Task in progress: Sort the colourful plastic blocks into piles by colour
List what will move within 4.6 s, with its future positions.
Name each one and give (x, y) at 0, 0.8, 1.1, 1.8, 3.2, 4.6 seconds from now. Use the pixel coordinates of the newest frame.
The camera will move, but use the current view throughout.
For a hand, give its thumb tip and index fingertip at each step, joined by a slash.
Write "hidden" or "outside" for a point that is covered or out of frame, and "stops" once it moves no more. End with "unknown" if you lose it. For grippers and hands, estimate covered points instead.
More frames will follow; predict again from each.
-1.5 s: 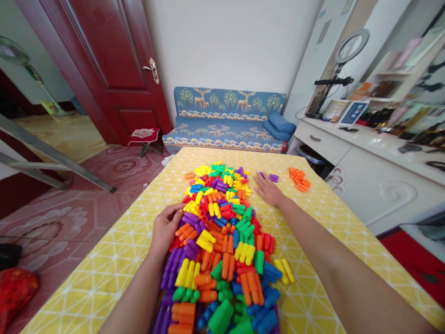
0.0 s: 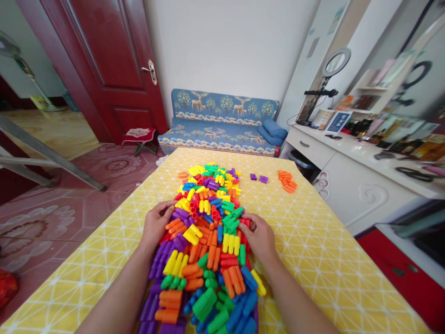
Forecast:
red plastic block: (245, 223) (268, 214) (271, 211) (272, 210) (258, 214) (245, 217)
right hand: (241, 224)/(241, 219) (268, 217)/(272, 208) (272, 214)/(269, 208) (280, 217)/(276, 209) (255, 216)/(256, 211) (202, 257)/(200, 233)

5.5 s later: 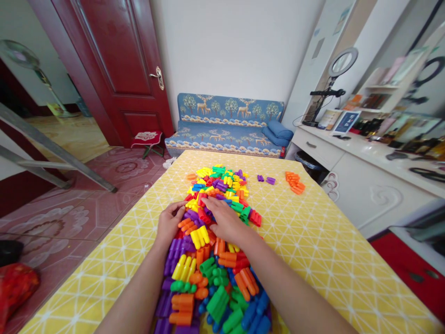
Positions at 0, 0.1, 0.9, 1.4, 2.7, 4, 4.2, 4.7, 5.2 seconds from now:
red plastic block: (255, 218) (255, 218) (255, 218) (255, 218) (255, 218) (266, 214) stops
blue plastic block: hidden hidden (226, 205) (282, 213) (285, 206) stops
right hand: (215, 225)/(203, 199) (215, 226)/(204, 197) (218, 227)/(206, 207) (285, 207)/(282, 204) (289, 211)/(285, 199) (268, 207)/(267, 206) (268, 209)/(272, 202) (264, 216)/(265, 208) (263, 216)/(265, 208)

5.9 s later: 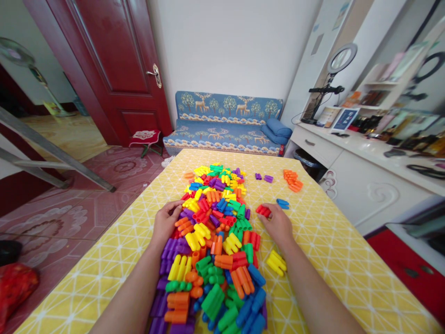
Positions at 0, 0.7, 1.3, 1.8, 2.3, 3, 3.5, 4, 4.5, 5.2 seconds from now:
red plastic block: (264, 212) (264, 212) (260, 210) (276, 201) (263, 221) (279, 206) stops
blue plastic block: (282, 203) (282, 203) (282, 203) (284, 207) (254, 208) (254, 208) (254, 210) (268, 208) (263, 216) (306, 214)
right hand: (261, 214)/(262, 206) (261, 214)/(262, 206) (259, 215)/(258, 204) (273, 204)/(278, 201) (265, 211)/(267, 205) (279, 207)/(277, 204) (254, 216)/(249, 207) (263, 206)/(263, 204) (257, 216)/(257, 210) (300, 212)/(306, 208)

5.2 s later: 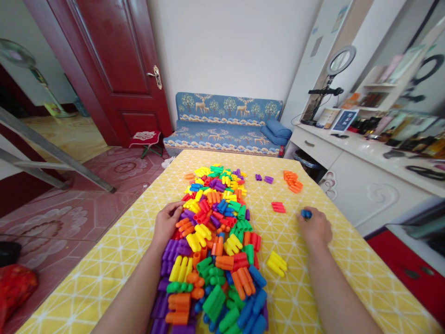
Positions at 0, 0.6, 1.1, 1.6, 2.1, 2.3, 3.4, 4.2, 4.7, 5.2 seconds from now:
blue plastic block: (306, 214) (307, 214) (313, 208) stops
red plastic block: (227, 222) (227, 222) (227, 222) (227, 222) (227, 222) (227, 222) (268, 207) stops
right hand: (300, 213)/(306, 208) (306, 212)/(312, 207) (309, 215)/(310, 207) (302, 212)/(307, 207) (281, 204)/(278, 198) (245, 220)/(240, 208) (273, 207)/(272, 201) (271, 211)/(265, 204) (255, 232)/(254, 225) (254, 238)/(254, 233)

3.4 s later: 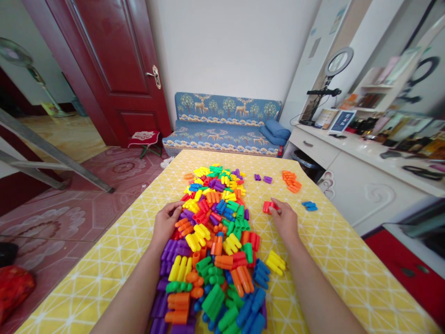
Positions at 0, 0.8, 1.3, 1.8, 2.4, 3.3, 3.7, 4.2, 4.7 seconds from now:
red plastic block: (254, 241) (254, 241) (254, 241) (254, 233) (264, 223) (276, 211) stops
yellow plastic block: (275, 263) (275, 263) (275, 263) (275, 263) (275, 263) (275, 263) (275, 263) (266, 234) (268, 216)
left hand: (183, 207)/(184, 204) (182, 207)/(185, 204) (183, 207)/(184, 204) (183, 207)/(184, 205) (182, 207)/(185, 204) (182, 208)/(184, 205) (182, 208)/(184, 204) (184, 195)/(183, 188) (188, 197)/(189, 194)
right hand: (272, 207)/(271, 201) (270, 211)/(264, 203) (254, 232)/(254, 225) (253, 238)/(254, 233) unknown

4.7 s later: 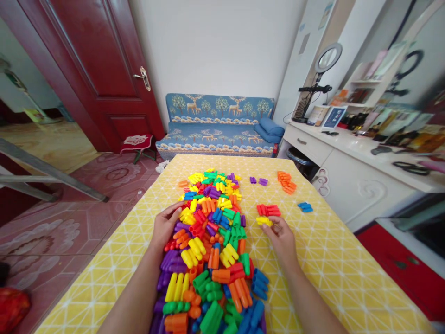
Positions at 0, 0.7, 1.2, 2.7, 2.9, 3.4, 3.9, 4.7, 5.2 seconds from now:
yellow plastic block: (264, 222) (265, 227) (273, 237) (330, 240) stops
yellow plastic block: hidden (224, 203) (224, 203) (224, 203) (224, 203) (247, 207) (292, 242) (316, 226) (315, 226)
right hand: (263, 224)/(268, 220) (268, 225)/(268, 223) (273, 238)/(275, 232) (238, 212)/(238, 202) (226, 207)/(226, 199) (248, 210)/(252, 209) (293, 244)/(294, 244) (311, 225)/(309, 221) (310, 225)/(308, 222)

